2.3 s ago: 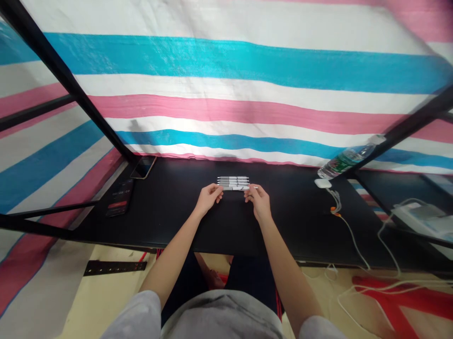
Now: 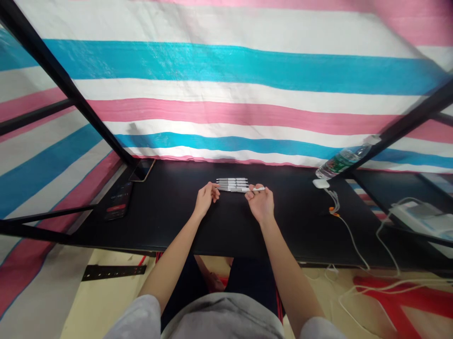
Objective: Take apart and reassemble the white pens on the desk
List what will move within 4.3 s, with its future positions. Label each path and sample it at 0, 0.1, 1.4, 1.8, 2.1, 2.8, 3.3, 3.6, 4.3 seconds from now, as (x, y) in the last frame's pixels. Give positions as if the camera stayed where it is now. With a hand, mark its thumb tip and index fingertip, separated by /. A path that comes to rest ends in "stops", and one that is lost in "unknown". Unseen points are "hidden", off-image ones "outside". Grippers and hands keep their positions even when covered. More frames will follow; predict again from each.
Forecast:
white pen with gray grip: (246, 190) (246, 190) (247, 191) (239, 193) (234, 200) stops
left hand: (212, 181)/(220, 187) (213, 181)/(220, 187) (215, 182)/(220, 188) (230, 198)/(231, 196) (227, 201)/(228, 201) (228, 204)/(229, 203) (215, 188)/(218, 187) stops
right hand: (265, 184)/(258, 189) (265, 184)/(259, 189) (266, 186)/(259, 189) (254, 186)/(245, 188) (245, 193)/(241, 196) (242, 195)/(240, 201) (253, 194)/(249, 189) (252, 194)/(248, 191) (250, 188)/(250, 186)

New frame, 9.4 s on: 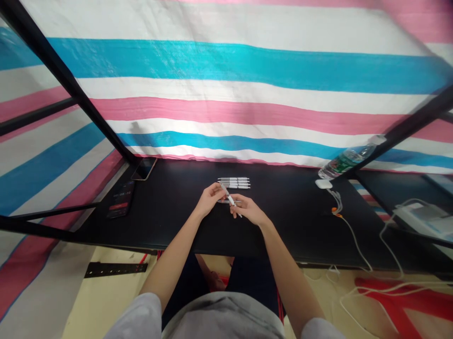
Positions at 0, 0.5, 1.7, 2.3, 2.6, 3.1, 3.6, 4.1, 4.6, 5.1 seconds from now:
white pen with gray grip: (231, 200) (236, 203) (237, 205) (238, 206) (242, 203) (247, 199) (259, 194) (256, 191) (254, 192) (249, 191)
gray pen grip section: hidden hidden (218, 187) (220, 190) (205, 183) stops
left hand: (226, 191)/(225, 191) (228, 191)/(228, 191) (222, 187)/(222, 182) (228, 191)/(228, 192) (213, 179)/(213, 181) stops
right hand: (230, 209)/(226, 198) (233, 203)/(232, 200) (234, 200)/(231, 194) (234, 201)/(229, 194) (238, 195)/(234, 194) (245, 190)/(243, 188) (261, 182)/(255, 181) (257, 185)/(254, 182) (249, 191)/(248, 187) (246, 190)/(246, 183)

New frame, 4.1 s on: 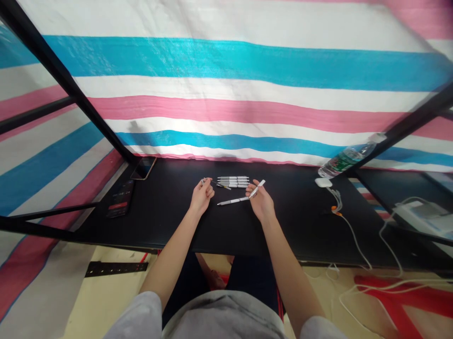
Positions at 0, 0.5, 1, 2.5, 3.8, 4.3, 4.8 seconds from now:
white pen with gray grip: (256, 190) (254, 191) (249, 190) (238, 195) stops
gray pen grip section: (203, 182) (203, 182) (203, 182) (215, 190) (211, 187) (209, 185) (215, 189)
left hand: (212, 178)/(211, 180) (211, 178)/(211, 180) (212, 178)/(211, 180) (226, 190)/(226, 190) (221, 184)/(220, 186) (219, 183)/(218, 185) (226, 188)/(225, 190)
right hand: (257, 184)/(254, 181) (248, 190)/(247, 186) (245, 189)/(246, 182) (237, 196)/(233, 191) stops

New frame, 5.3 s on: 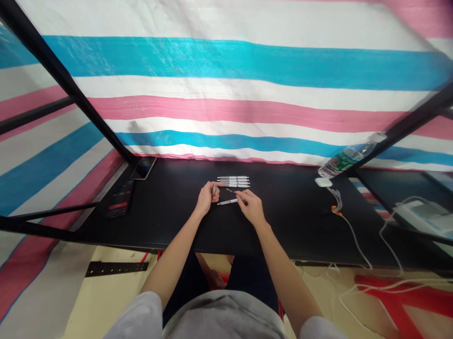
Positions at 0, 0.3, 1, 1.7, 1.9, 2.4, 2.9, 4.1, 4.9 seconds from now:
gray pen grip section: (214, 189) (214, 186) (218, 182) (214, 179) (214, 178) (220, 182) (223, 185) hidden hidden
left hand: (213, 179)/(223, 186) (222, 185)/(222, 186) (218, 182)/(215, 184) (218, 183)/(216, 179) (217, 182)/(217, 179) (221, 187)/(218, 183) (221, 186)/(220, 184) (226, 189)/(225, 189) (222, 185)/(223, 183)
right hand: (238, 195)/(234, 193) (239, 195)/(234, 193) (239, 195)/(234, 193) (239, 194)/(234, 192) (240, 195)/(234, 192) (239, 194)/(234, 192) (244, 191)/(239, 188) (238, 195)/(235, 190) (249, 186)/(248, 188)

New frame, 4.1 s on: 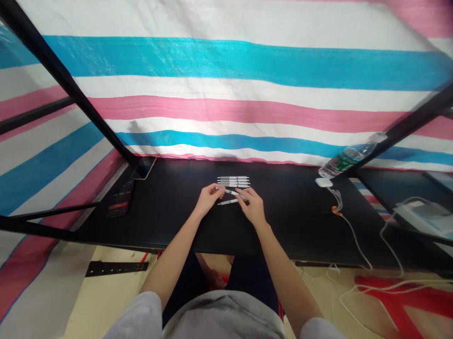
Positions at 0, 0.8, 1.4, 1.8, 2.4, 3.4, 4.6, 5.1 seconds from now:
white pen with gray grip: (234, 193) (235, 187) (235, 187) (236, 187) (236, 184) stops
right hand: (238, 195)/(235, 190) (249, 187)/(248, 188) (250, 186)/(249, 187) (251, 186)/(250, 186) (250, 180)/(249, 183) (252, 181)/(250, 184) (252, 181)/(250, 183) (256, 180)/(249, 181)

